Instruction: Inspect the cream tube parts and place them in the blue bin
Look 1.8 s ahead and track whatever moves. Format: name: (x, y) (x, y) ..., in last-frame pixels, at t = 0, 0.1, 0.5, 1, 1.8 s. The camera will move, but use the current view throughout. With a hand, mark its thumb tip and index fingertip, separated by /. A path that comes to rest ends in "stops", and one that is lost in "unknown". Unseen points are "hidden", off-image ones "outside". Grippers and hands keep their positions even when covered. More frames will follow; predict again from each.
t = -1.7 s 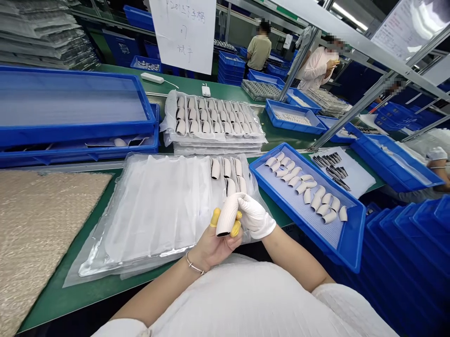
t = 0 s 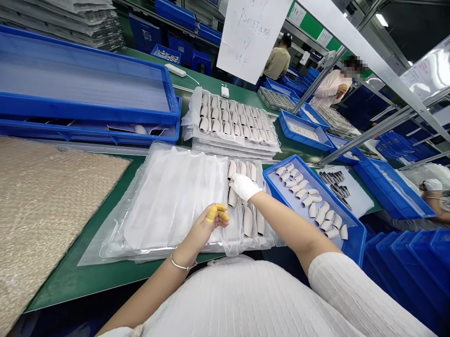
left hand: (216, 204)/(225, 209) (216, 204)/(225, 209) (220, 202)/(222, 207) (227, 201)/(229, 206) (271, 224)/(267, 204)

